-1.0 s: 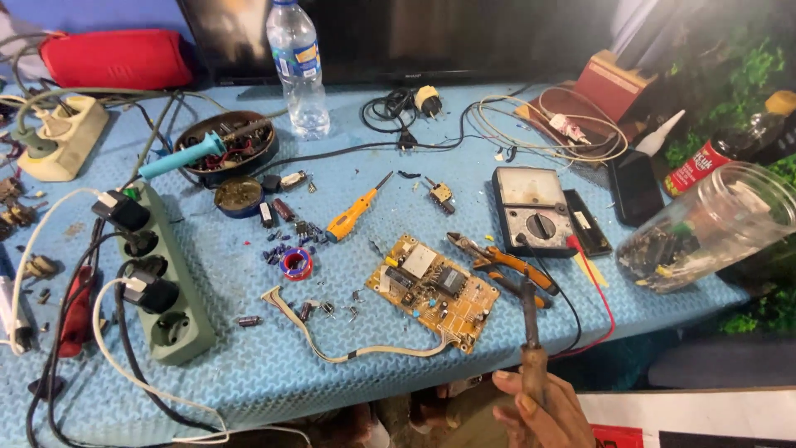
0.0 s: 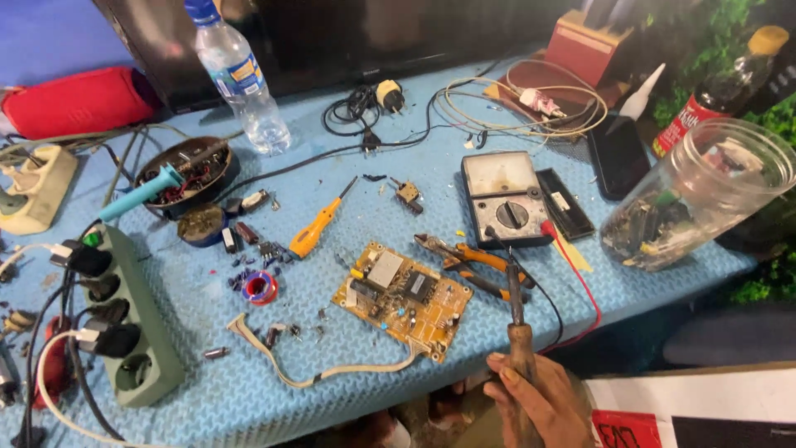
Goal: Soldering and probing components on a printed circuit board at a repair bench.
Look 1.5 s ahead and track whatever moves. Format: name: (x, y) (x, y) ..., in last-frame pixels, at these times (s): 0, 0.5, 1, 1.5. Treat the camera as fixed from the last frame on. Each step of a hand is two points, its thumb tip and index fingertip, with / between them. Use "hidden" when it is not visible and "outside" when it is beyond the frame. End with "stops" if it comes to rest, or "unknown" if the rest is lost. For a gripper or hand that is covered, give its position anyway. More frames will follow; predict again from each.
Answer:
wooden-handled soldering iron: (520, 331) (516, 364) (508, 359) (492, 309)
tan circuit board with ribbon cable: (402, 299) (402, 299) (392, 294) (386, 295)
right hand: (495, 398)/(508, 373) (504, 408)/(491, 390) (487, 407)/(486, 389) (447, 366)/(471, 333)

